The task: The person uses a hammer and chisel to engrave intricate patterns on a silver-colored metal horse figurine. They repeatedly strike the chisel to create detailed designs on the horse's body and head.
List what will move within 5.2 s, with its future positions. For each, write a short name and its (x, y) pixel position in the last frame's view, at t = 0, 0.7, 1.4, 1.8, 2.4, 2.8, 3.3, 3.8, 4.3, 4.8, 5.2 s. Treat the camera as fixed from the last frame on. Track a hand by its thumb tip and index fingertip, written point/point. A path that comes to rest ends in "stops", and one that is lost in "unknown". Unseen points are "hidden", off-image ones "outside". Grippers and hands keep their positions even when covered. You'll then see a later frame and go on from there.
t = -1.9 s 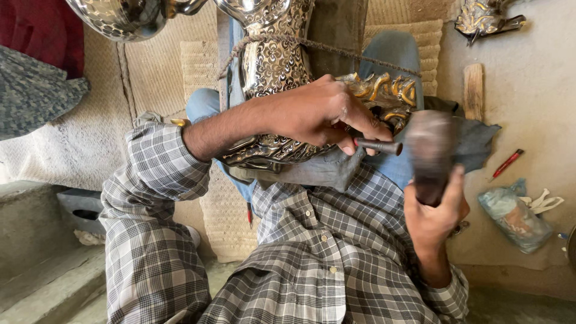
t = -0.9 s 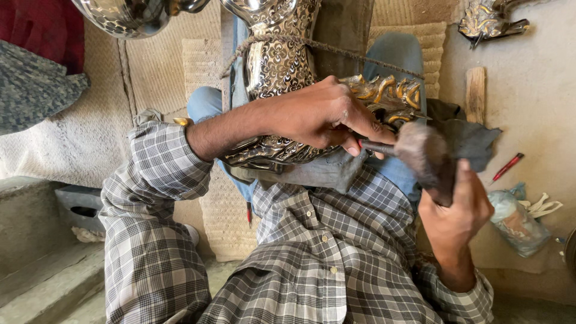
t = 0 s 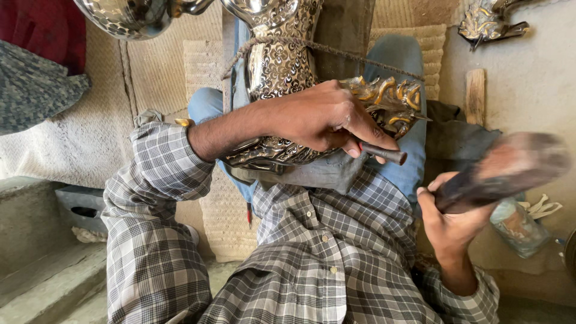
metal chisel with red tip: (383, 152) (381, 155) (380, 154) (380, 149) (382, 150) (382, 151) (376, 151) (382, 155) (374, 129) (371, 135) (371, 139)
dark wooden mallet: (495, 175) (485, 178) (493, 208) (503, 214) (495, 175) (492, 169) (430, 164) (452, 169) (477, 181) (494, 206) (493, 150)
left hand: (357, 158)/(393, 146) (355, 161)/(390, 147) (355, 161)/(395, 147) (358, 155)/(390, 142) (360, 158)/(393, 142) (360, 159)/(393, 143) (363, 162)/(397, 146) (361, 160)/(394, 149) (362, 147)/(382, 117) (357, 144)/(378, 121) (355, 142)/(377, 128)
right hand: (425, 184)/(477, 164) (417, 181)/(478, 178) (415, 189)/(469, 187) (423, 189)/(497, 197) (423, 182)/(486, 165) (424, 184)/(478, 164) (430, 186)/(458, 171) (428, 190)/(465, 167) (406, 176)/(461, 162) (449, 190)/(545, 199) (430, 174)/(490, 150)

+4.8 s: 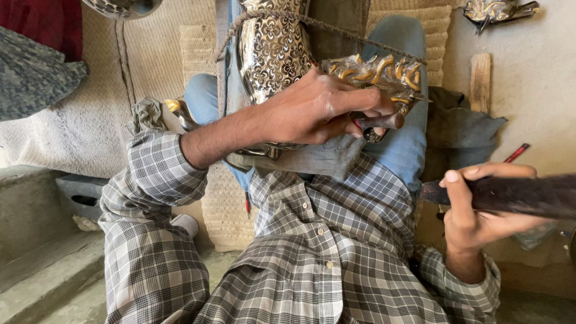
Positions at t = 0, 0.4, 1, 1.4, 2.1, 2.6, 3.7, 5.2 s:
metal chisel with red tip: (379, 121) (379, 127) (363, 108) (365, 116) (364, 118) (349, 122) (332, 99) (324, 107)
dark wooden mallet: (508, 195) (511, 136) (453, 120) (510, 157) (492, 111) (414, 125) (487, 153) (422, 100)
left hand: (363, 132)/(387, 107) (361, 130)/(386, 115) (348, 121)/(356, 97) (348, 126)/(359, 101) (347, 126)/(357, 104) (350, 129)/(357, 109) (337, 115)/(339, 85) (329, 115)/(322, 94)
right hand: (459, 178)/(565, 189) (441, 162)/(509, 137) (445, 150)/(491, 128) (461, 152)/(528, 134) (443, 142)/(482, 110) (452, 143)/(464, 117) (411, 155)/(473, 136) (465, 138)/(490, 95)

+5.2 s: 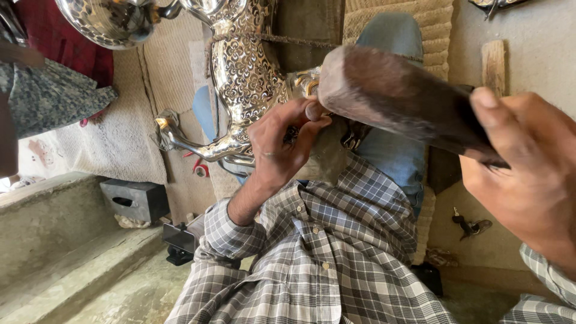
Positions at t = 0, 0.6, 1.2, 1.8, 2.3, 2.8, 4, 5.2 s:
metal chisel with red tip: (312, 112) (317, 120) (321, 115) (330, 115) (331, 122) (180, 160) (262, 111) (288, 116)
dark wooden mallet: (409, 101) (397, 96) (401, 95) (421, 82) (397, 110) (458, 71) (480, 95) (349, 92)
engraved silver horse figurine on ball: (245, 72) (245, 72) (245, 72) (245, 72) (245, 72) (263, 84) (246, 60) (246, 60)
left hand: (319, 119)/(308, 101) (317, 121)/(307, 111) (319, 121)/(314, 111) (328, 125)/(324, 106) (328, 127)/(331, 111) (193, 148)/(165, 161) (275, 124)/(250, 105) (294, 121)/(278, 101)
right hand: (461, 135)/(474, 97) (443, 126)/(462, 78) (444, 126)/(463, 70) (453, 125)/(467, 66) (462, 140)/(436, 89) (401, 120)/(430, 96) (418, 146)/(452, 120) (422, 109)/(372, 73)

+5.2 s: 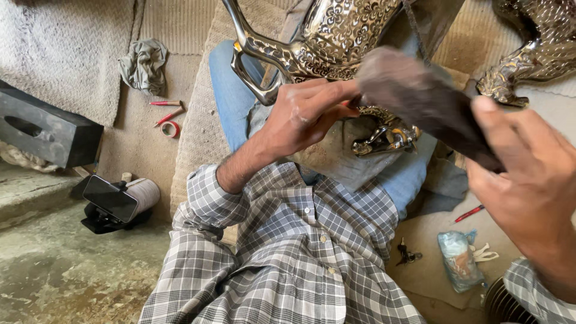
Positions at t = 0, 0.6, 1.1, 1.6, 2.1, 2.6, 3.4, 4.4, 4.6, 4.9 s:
metal chisel with red tip: (356, 102) (362, 105) (368, 107) (363, 97) (366, 97) (354, 101) (361, 102) (375, 99) stops
dark wooden mallet: (430, 106) (438, 113) (455, 112) (470, 107) (437, 109) (418, 113) (427, 115) (477, 104) (530, 112) (438, 106)
left hand: (350, 109)/(364, 83) (350, 113)/(362, 89) (351, 113)/(364, 89) (348, 107)/(365, 82) (356, 105)/(367, 82) (353, 105)/(370, 80) (354, 110)/(374, 82) (357, 107)/(381, 80) (354, 107)/(377, 81) (361, 103)/(378, 81)
right hand: (473, 146)/(493, 101) (474, 145)/(500, 99) (487, 151)/(509, 99) (476, 149)/(507, 96) (474, 146)/(491, 105) (459, 152)/(480, 124) (459, 150)/(483, 109) (470, 155)/(516, 112) (476, 151)/(523, 113) (463, 149)/(491, 108)

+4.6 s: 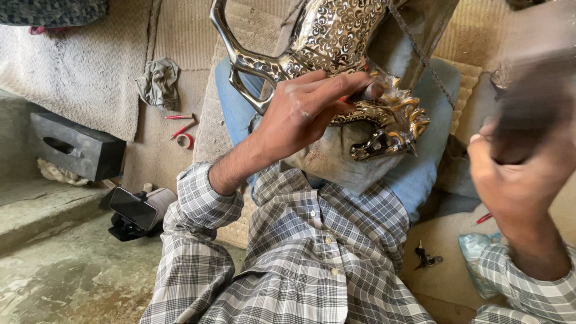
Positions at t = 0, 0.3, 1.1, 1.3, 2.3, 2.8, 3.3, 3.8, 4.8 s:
metal chisel with red tip: (364, 93) (363, 91) (351, 108) hidden hidden hidden (143, 6) outside (350, 116)
dark wooden mallet: (531, 95) (432, 97) (430, 117) (408, 123) (418, 126) (426, 115) (501, 127) hidden hidden
engraved silver horse figurine on ball: (336, 29) (336, 29) (336, 29) (336, 29) (336, 29) (336, 29) (336, 29) (357, 39) (386, 66)
left hand: (345, 105)/(363, 77) (352, 100)/(364, 77) (337, 115)/(345, 96) (338, 115)/(349, 97) (338, 120)/(353, 102) (334, 113)/(349, 96) (170, 8)/outside outside (351, 136)/(363, 111)
right hand: (479, 141)/(523, 96) (465, 139)/(484, 94) (463, 153)/(460, 108) (466, 155)/(448, 112) (475, 149)/(456, 104) (479, 148)/(477, 101) (469, 159)/(523, 135) (446, 173)/(468, 150) (451, 146)/(459, 136)

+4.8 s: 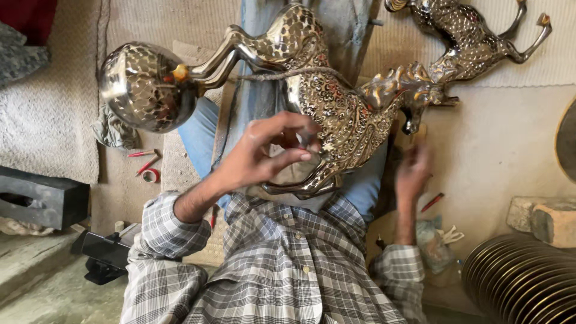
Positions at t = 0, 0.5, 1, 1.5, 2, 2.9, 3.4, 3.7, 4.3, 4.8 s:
metal chisel with red tip: (304, 140) (356, 146) (368, 161) (364, 157) (367, 156) (363, 160) (368, 147) (371, 153) (356, 151) (358, 157)
dark wooden mallet: hidden (406, 175) (494, 156) (423, 163) (471, 155) (425, 164) (486, 141) (498, 136) (444, 157) (449, 157)
left hand: (308, 157)/(314, 134) (351, 162)/(363, 131) (354, 173)/(376, 148) (355, 170)/(375, 142) (356, 171)/(377, 142) (356, 172)/(373, 149) (359, 163)/(376, 130) (350, 163)/(378, 135) (349, 167)/(367, 139) (348, 170)/(371, 142)
right hand: (410, 150)/(417, 139) (407, 184)/(417, 170) (437, 197)/(489, 171) (450, 193)/(471, 156) (453, 189)/(486, 142) (455, 192)/(460, 155) (448, 182)/(478, 153) (445, 184)/(469, 138) (439, 182)/(475, 156) (448, 190)/(474, 159)

